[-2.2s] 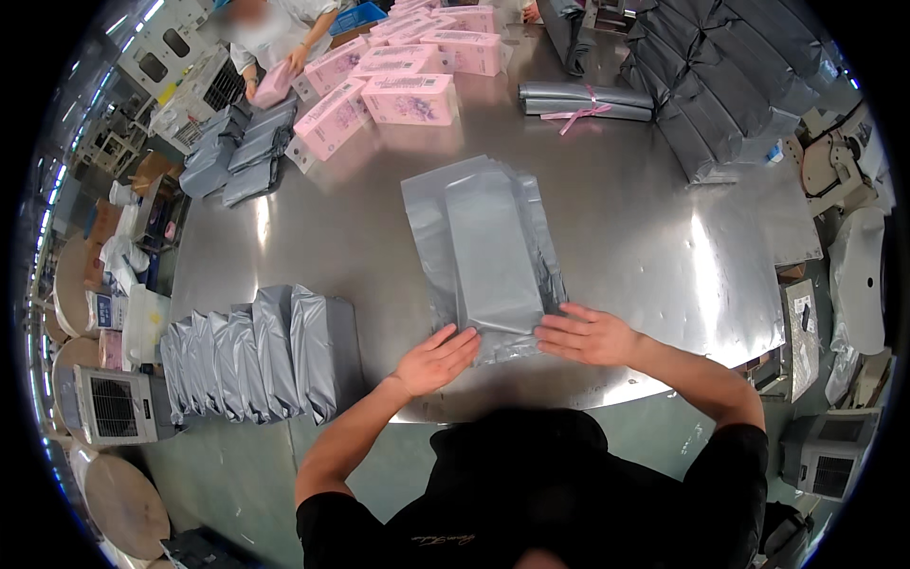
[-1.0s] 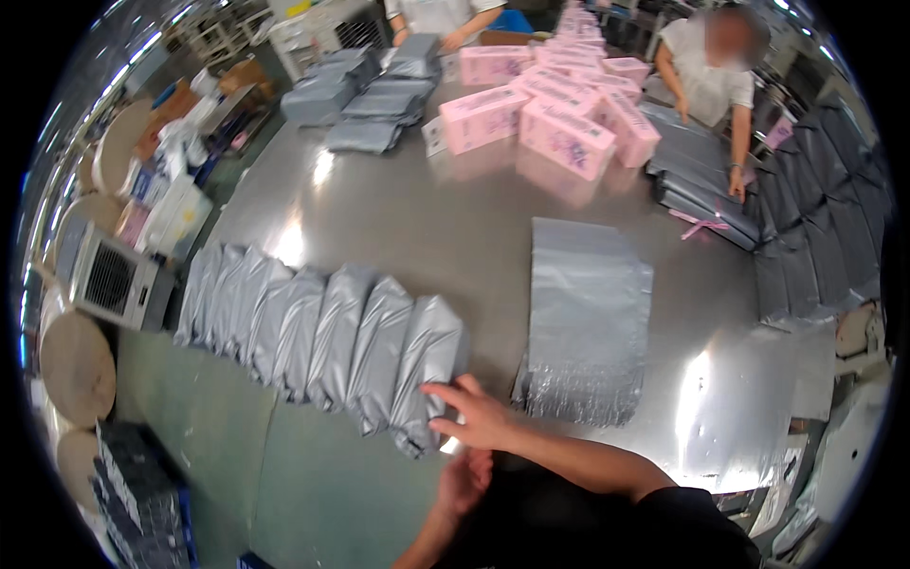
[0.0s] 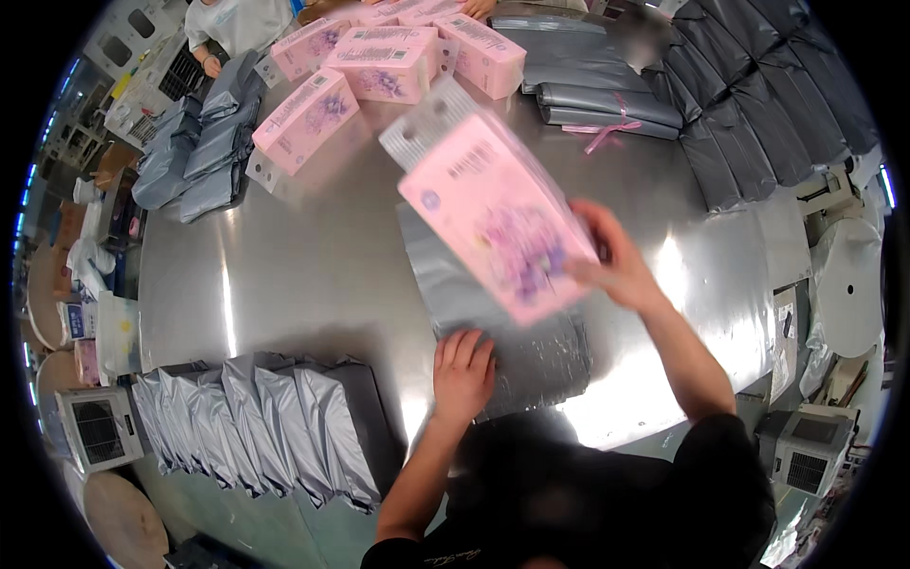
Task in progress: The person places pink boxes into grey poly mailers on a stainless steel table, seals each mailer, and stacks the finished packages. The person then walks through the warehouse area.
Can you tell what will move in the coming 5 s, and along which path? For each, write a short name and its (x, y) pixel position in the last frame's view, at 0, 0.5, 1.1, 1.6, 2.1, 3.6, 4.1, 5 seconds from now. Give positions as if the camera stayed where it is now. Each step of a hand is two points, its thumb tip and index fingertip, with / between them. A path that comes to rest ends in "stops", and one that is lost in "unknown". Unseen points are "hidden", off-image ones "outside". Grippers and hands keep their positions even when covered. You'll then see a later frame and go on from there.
grey poly mailer: (346, 431) (346, 431) (346, 431) (346, 431) (346, 431) (346, 431) (346, 431) (368, 395)
pink floral box: (495, 216) (516, 393) (525, 408) (524, 426) hidden hidden hidden hidden
grey poly mailer: (505, 334) (486, 269) (496, 300) (498, 316) (505, 315) (506, 307) (499, 342) (428, 372)
bunch of sealed grey mailers: (259, 424) (259, 424) (259, 424) (259, 424) (259, 424) (259, 424) (259, 424) (278, 404)
left hand: (491, 361)/(488, 340) (453, 341)/(457, 330) (477, 381)/(476, 374) (483, 427)/(477, 420) (484, 412)/(483, 413) (464, 381)/(468, 375) (482, 406)/(482, 377) (263, 458)/(264, 450)
right hand: (574, 271)/(581, 210) (559, 437)/(553, 396) (559, 351)/(559, 342) (563, 393)/(563, 383) (532, 439)/(532, 428) (579, 336)/(577, 346) (557, 360)/(530, 350) (458, 379)/(453, 358)

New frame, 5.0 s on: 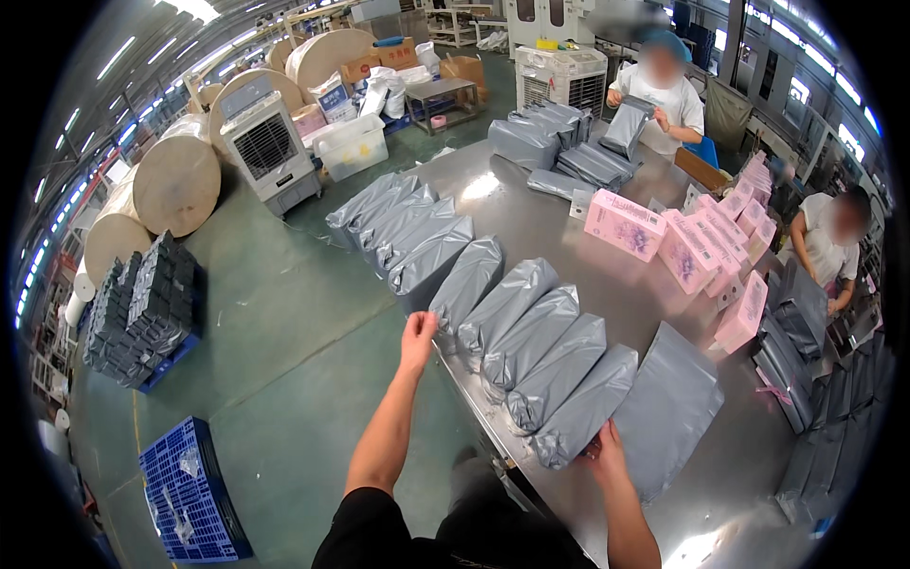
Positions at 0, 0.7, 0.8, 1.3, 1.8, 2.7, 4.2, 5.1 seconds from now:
grey poly mailer: (557, 373) (528, 330) (506, 287) (414, 226) (400, 221) (411, 240) hidden hidden
grey poly mailer: (586, 405) (579, 380) (564, 337) (438, 234) (447, 237) (440, 262) hidden hidden
bunch of sealed grey mailers: (503, 312) (487, 283) (459, 249) (376, 203) (364, 196) (375, 203) hidden hidden
pink floral box: hidden hidden hidden hidden hidden hidden (707, 502) (629, 496)
left hand: (433, 316)/(431, 315) (426, 277)/(436, 258) (373, 230)/(396, 216) (316, 194)/(330, 195) (401, 286)/(419, 284) (330, 200)/(346, 204) (667, 409)/(677, 392) (624, 423)/(654, 415)
right hand: (606, 422)/(603, 415) (635, 446)/(615, 448) (622, 414)/(602, 418) (453, 226)/(465, 235) (477, 236)/(470, 242) (436, 279)/(471, 265) (699, 537)/(700, 519) (627, 528)/(641, 511)

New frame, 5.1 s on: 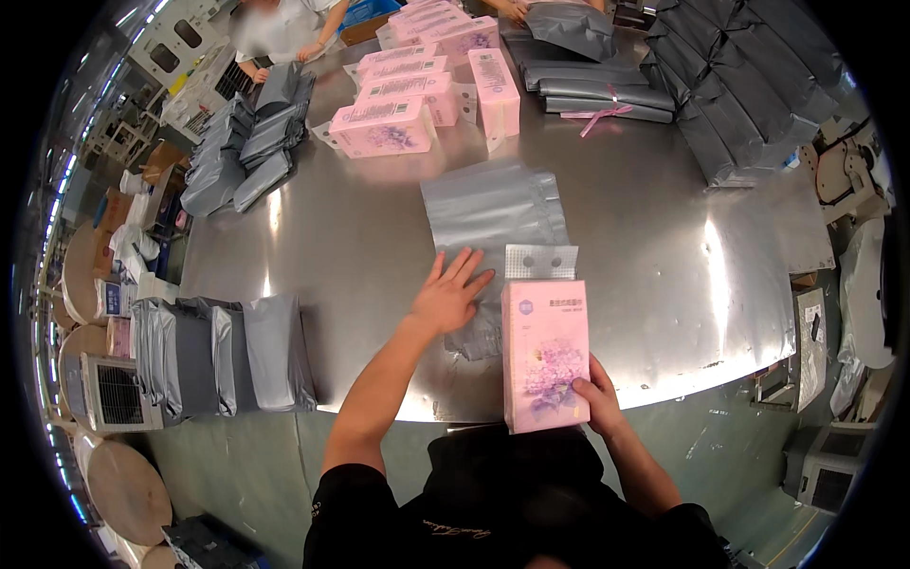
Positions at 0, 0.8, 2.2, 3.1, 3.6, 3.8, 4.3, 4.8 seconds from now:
pink floral box: (546, 353) (509, 365) hidden hidden hidden hidden hidden hidden
grey poly mailer: (488, 235) (498, 228) (497, 267) (502, 258) (423, 322) (351, 339) (311, 348) (271, 351)
grey poly mailer: (277, 351) (277, 351) (277, 351) (277, 351) (277, 351) (277, 344) (267, 364) (239, 360)
left hand: (471, 304)/(487, 272) (464, 299)/(462, 295) (478, 369)/(480, 361) (448, 314)/(450, 319) (411, 377)/(403, 374) (306, 391)/(291, 390) (241, 402)/(241, 405) (306, 400)/(285, 382)
right hand: (573, 382)/(576, 348) (546, 306)/(551, 290) (480, 370)/(481, 360) (565, 297)/(562, 302) (470, 352)/(468, 316) (389, 380)/(398, 333) (329, 345)/(347, 348) (303, 288)/(303, 279)

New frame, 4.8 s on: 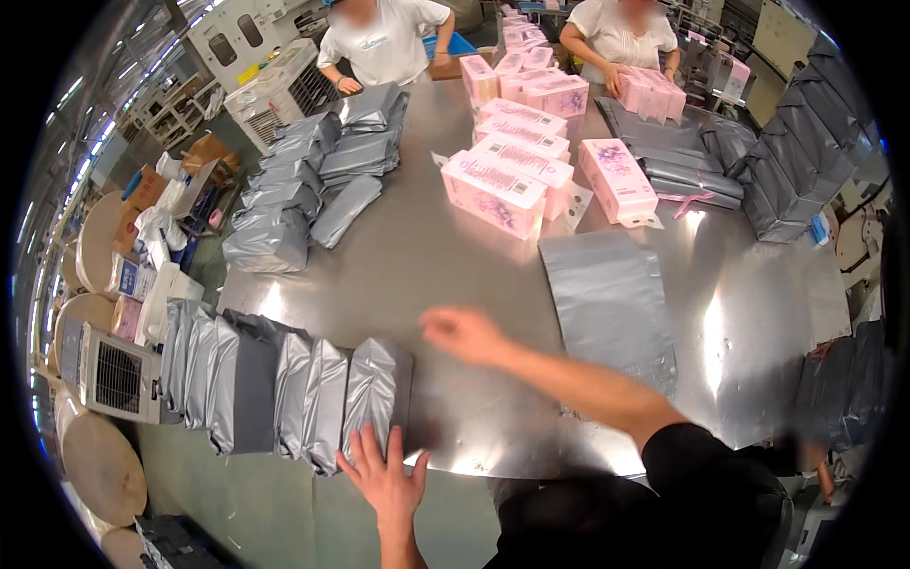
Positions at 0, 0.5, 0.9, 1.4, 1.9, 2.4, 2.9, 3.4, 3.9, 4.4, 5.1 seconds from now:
pink floral box: (493, 195) (491, 201) (631, 352) (596, 411) (610, 413) (602, 412) (605, 425) (599, 437) hidden hidden hidden
grey poly mailer: (611, 313) (611, 313) (596, 274) (619, 292) (649, 294) (632, 281) (629, 309) (618, 340) (623, 325) (642, 383) (616, 346)
left hand: (411, 454)/(390, 434) (551, 426)/(552, 405) (589, 379)/(587, 366) (570, 344)/(568, 339) (584, 367)/(582, 355) (578, 340)/(588, 323) (580, 380)/(582, 371) (570, 424)/(563, 410) (575, 424)/(574, 421) (602, 436)/(608, 412) (566, 432)/(561, 417)
right hand: (429, 334)/(424, 323) (498, 220)/(506, 189) (673, 372)/(667, 335) (666, 361)/(667, 346) (658, 364)/(662, 361) (653, 351)/(658, 346) (650, 378)/(654, 369) (642, 449)/(641, 440) (601, 420)/(596, 405) (651, 456)/(654, 453) (715, 494)/(711, 492)

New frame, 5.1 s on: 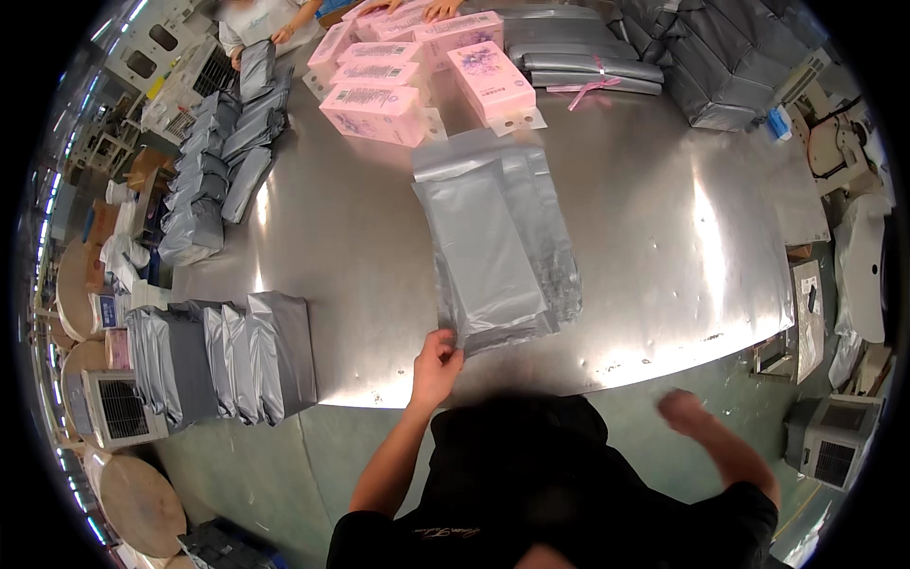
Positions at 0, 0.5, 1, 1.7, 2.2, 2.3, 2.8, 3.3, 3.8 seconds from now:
grey poly mailer: (486, 256) (482, 245) (476, 258) (310, 358) stops
pink floral box: (373, 114) (373, 114) (373, 114) (374, 115) (374, 166) (430, 254) (507, 332) stops
grey poly mailer: (540, 220) (540, 220) (540, 220) (540, 220) (540, 220) (540, 220) (540, 220) (486, 178) (492, 194)
left hand: (458, 353)/(450, 338) (455, 340)/(471, 330) (448, 303)/(447, 308) (359, 385)/(364, 369) (370, 270)/(392, 256) (367, 260)/(405, 243) (465, 302)/(450, 266) (453, 262)/(454, 252) (459, 280)/(446, 260)
right hand: (667, 415)/(663, 411) (562, 315)/(549, 315) (533, 283)/(534, 271) (368, 137)/(375, 112) (424, 149)/(383, 112) (496, 196)/(452, 168) (544, 297)/(525, 270) (535, 248)/(533, 240) (537, 266)/(537, 257)

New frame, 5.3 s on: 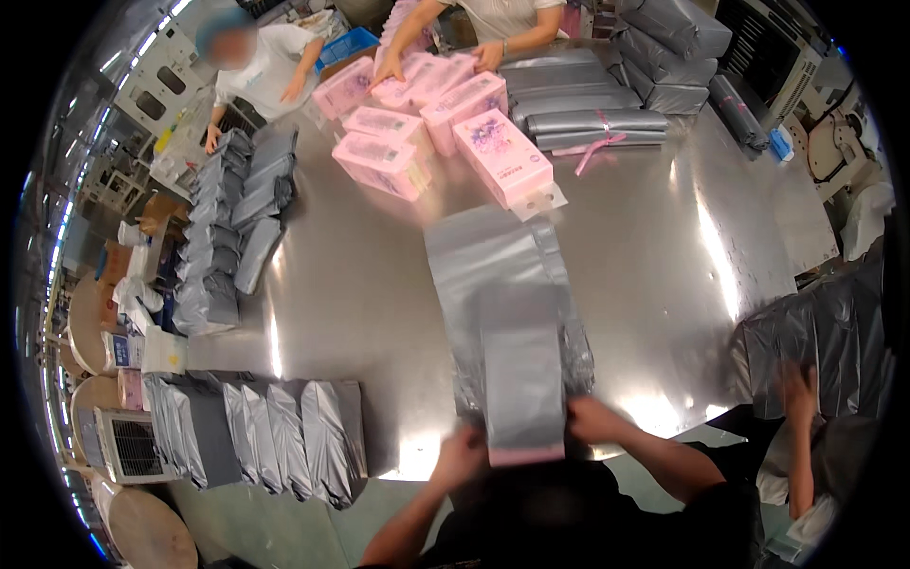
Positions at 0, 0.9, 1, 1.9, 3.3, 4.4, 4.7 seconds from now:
grey poly mailer: (515, 349) (506, 314) (516, 317) (505, 319) (353, 430) stops
pink floral box: (502, 156) (502, 156) (502, 156) (502, 156) (509, 166) (520, 396) (519, 396)
grey poly mailer: (486, 249) (486, 249) (486, 249) (486, 249) (486, 249) (486, 249) (486, 267)
left hand: (483, 438)/(480, 432) (485, 414)/(483, 408) (483, 417)/(480, 408) (481, 370)/(478, 371) (471, 240)/(465, 233) (471, 394)/(477, 381) (468, 346)/(469, 336)
right hand: (565, 409)/(565, 403) (575, 451)/(571, 445) (667, 463)/(662, 458) (567, 333)/(567, 335) (525, 179)/(548, 165) (560, 374)/(552, 353) (550, 321)/(547, 313)

